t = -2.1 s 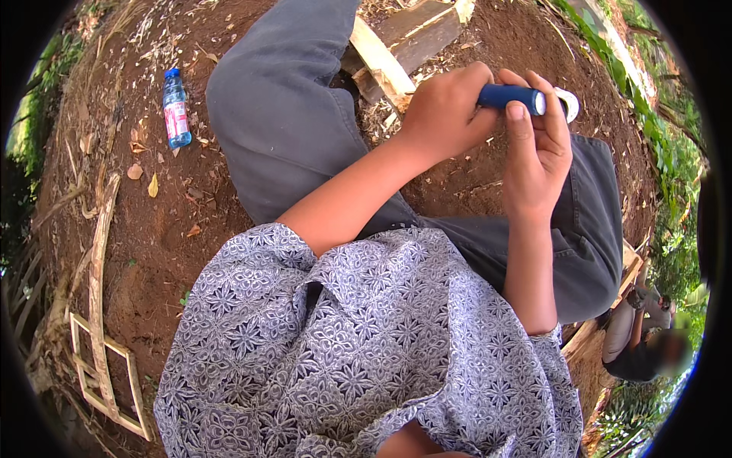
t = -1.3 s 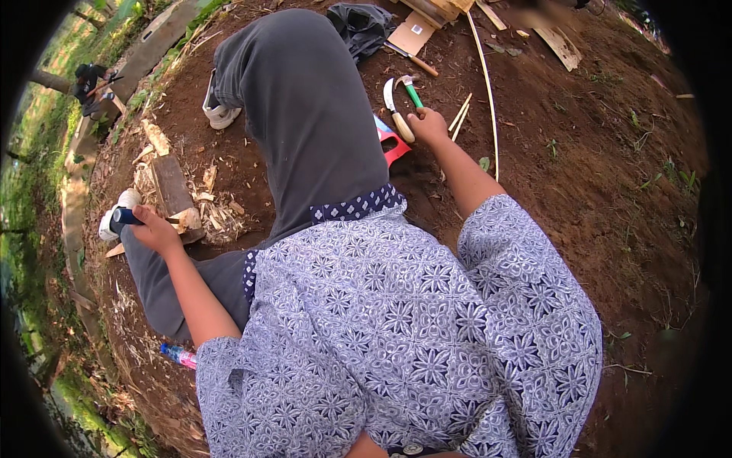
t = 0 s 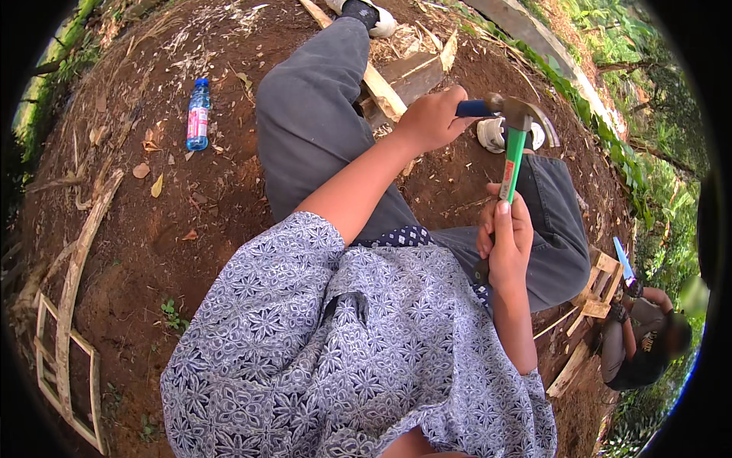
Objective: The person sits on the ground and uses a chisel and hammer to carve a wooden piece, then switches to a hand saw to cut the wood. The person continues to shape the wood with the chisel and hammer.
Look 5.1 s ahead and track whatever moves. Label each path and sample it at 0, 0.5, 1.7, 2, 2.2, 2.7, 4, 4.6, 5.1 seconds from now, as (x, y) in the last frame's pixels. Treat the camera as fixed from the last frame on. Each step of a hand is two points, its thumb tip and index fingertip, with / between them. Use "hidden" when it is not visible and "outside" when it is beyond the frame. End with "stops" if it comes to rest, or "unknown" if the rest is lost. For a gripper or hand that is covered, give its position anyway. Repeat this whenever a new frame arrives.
blue-handled chisel: (467, 109) (473, 107) (475, 113) (472, 110) (472, 110) (470, 108) (467, 106) (465, 105) (475, 132)
green-handled claw hammer: (507, 195) (563, 217) (571, 203) (573, 201) (560, 190) (501, 185) (544, 198) (498, 187) (540, 186)
right hand: (501, 200)/(488, 186) (582, 225)/(563, 208) (576, 201)/(561, 198) (594, 208)/(576, 204) (580, 199)/(564, 202) (500, 196)/(492, 204) (550, 190)/(535, 198) (485, 190)/(484, 206) (540, 182)/(530, 195)

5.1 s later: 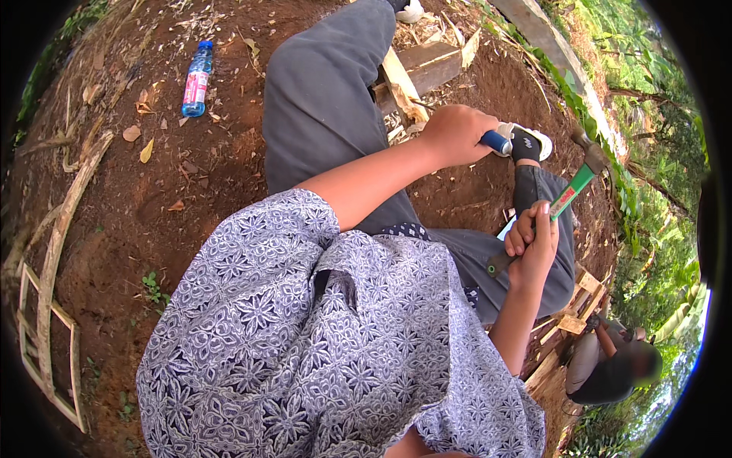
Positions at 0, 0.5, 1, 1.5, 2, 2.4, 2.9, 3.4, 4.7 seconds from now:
blue-handled chisel: (488, 139) (484, 149) (434, 34) (508, 132) (507, 128) (509, 124) (509, 119) (507, 114) (502, 120)
green-handled claw hammer: (551, 213) (549, 207) (532, 194) (545, 205) (558, 228) (549, 218) (602, 254) (551, 204) (579, 226)
left hand: (492, 145)/(484, 137) (490, 153)/(479, 144) (458, 35)/(448, 52) (517, 137)/(508, 128) (510, 134)/(504, 125) (512, 129)/(505, 119) (513, 124)/(503, 116) (509, 119)/(501, 109) (501, 129)/(491, 120)
right hand: (547, 203)/(534, 213) (545, 196)/(532, 206) (526, 183)/(514, 194) (551, 203)/(528, 208) (570, 225)/(559, 205) (554, 210)/(540, 199) (619, 250)/(611, 234) (551, 195)/(537, 192) (591, 214)/(574, 211)

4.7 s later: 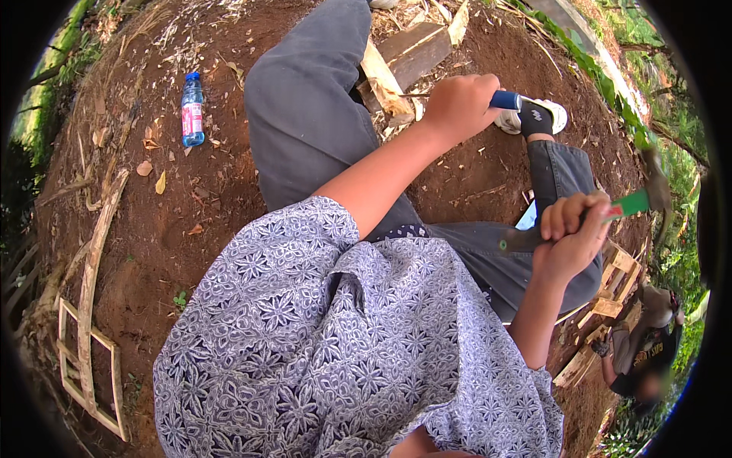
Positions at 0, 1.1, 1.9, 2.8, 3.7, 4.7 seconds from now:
blue-handled chisel: (498, 98) (489, 99) (479, 133) (492, 118) (490, 120) (444, 180)
green-handled claw hammer: (595, 215) (574, 229) (573, 201) (576, 197) (579, 251) (564, 190)
left hand: (499, 108)/(485, 100) (495, 105)/(481, 96) (488, 137)/(477, 129) (507, 118)/(489, 116) (500, 121)/(482, 119) (434, 179)/(439, 173)
right hand: (607, 200)/(588, 197) (593, 208)/(572, 213) (584, 182)/(569, 186) (581, 179)/(565, 182) (580, 225)/(558, 226) (572, 176)/(554, 181)

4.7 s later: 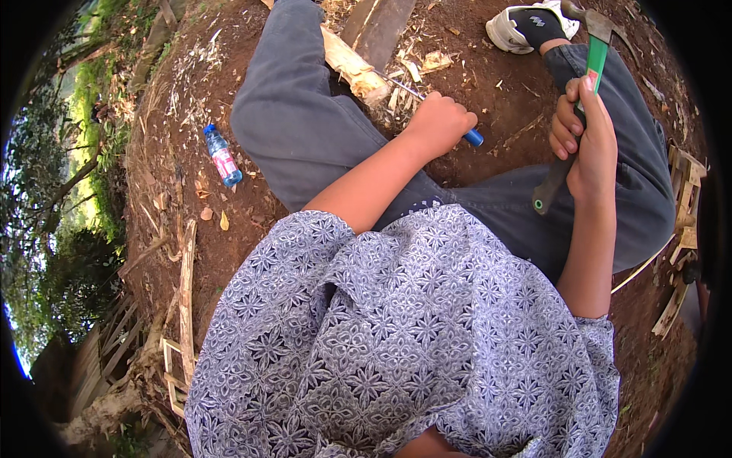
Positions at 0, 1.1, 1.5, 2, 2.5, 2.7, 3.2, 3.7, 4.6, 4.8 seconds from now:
blue-handled chisel: (467, 133) (459, 62) (448, 62) (447, 61) (448, 50) (441, 46) (439, 50) (434, 55) (432, 56) (427, 54)
green-handled claw hammer: (584, 101) (572, 94) (568, 91) (576, 101) (572, 167) (627, 198) (566, 169) (583, 165) (552, 167) (543, 136)
left hand: (456, 135)/(458, 128) (474, 61)/(451, 57) (462, 66)/(442, 58) (451, 65)/(439, 55) (453, 55)/(439, 46) (450, 51)/(432, 44) (450, 55)/(433, 47) (444, 56)/(430, 51) stops

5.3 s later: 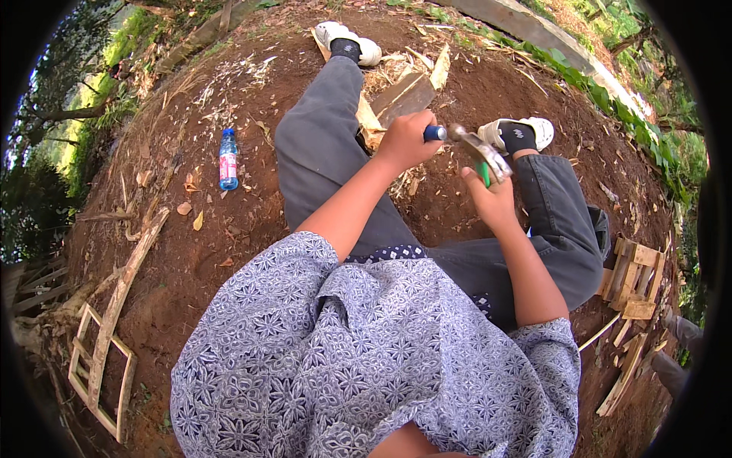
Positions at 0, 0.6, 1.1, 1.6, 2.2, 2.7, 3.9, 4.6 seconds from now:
blue-handled chisel: (429, 133) (435, 149) (442, 181) (343, 88) (362, 54) (366, 52) (388, 56) (386, 57)
green-handled claw hammer: (484, 175) (524, 157) (509, 149) (499, 155) (486, 160) (481, 148) (455, 22) (454, 30)
left hand: (440, 136)/(431, 128) (448, 147)/(435, 147) (441, 183)/(441, 175) (337, 54)/(337, 62) (373, 53)/(354, 39) (377, 46)/(365, 47) (395, 60)/(389, 60) (395, 61)/(390, 63)
right hand: (465, 172)/(470, 183) (503, 146)/(514, 160) (488, 143)/(500, 156) (479, 150)/(490, 162) (466, 155)/(475, 166) (475, 134)/(468, 135) outside (399, 6)/(413, 12)

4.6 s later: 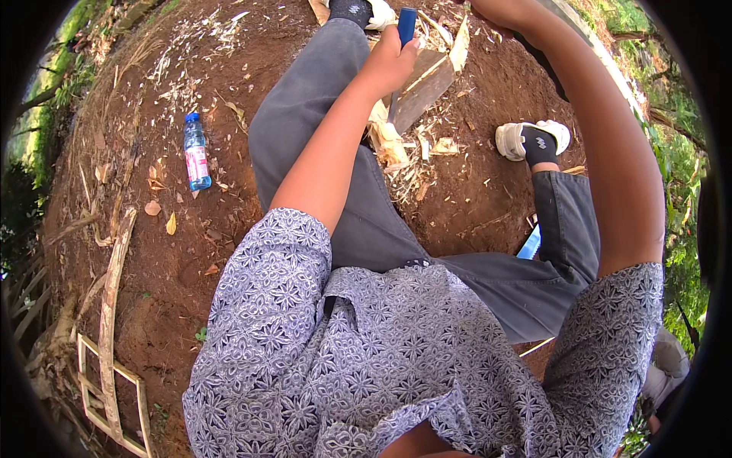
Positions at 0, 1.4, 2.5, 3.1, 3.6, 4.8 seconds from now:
blue-handled chisel: (405, 34) (406, 37) (396, 34) (469, 194) (582, 203) (560, 192)
green-handled claw hammer: (517, 34) (503, 34) (592, 194) (560, 189) (586, 223) (569, 215)
pale carved wooden stick: (377, 117) (377, 117) (377, 117) (377, 117) (377, 117) (355, 82)
left hand: (417, 43)/(407, 42) (415, 47)/(409, 45) (414, 27)/(412, 41) (503, 187)/(499, 107) (476, 63)/outside (357, 117)/(355, 117)
right hand: outside outside (595, 175)/(582, 192) (538, 181)/(550, 159) (565, 230)/(573, 192) (540, 211)/(545, 189)

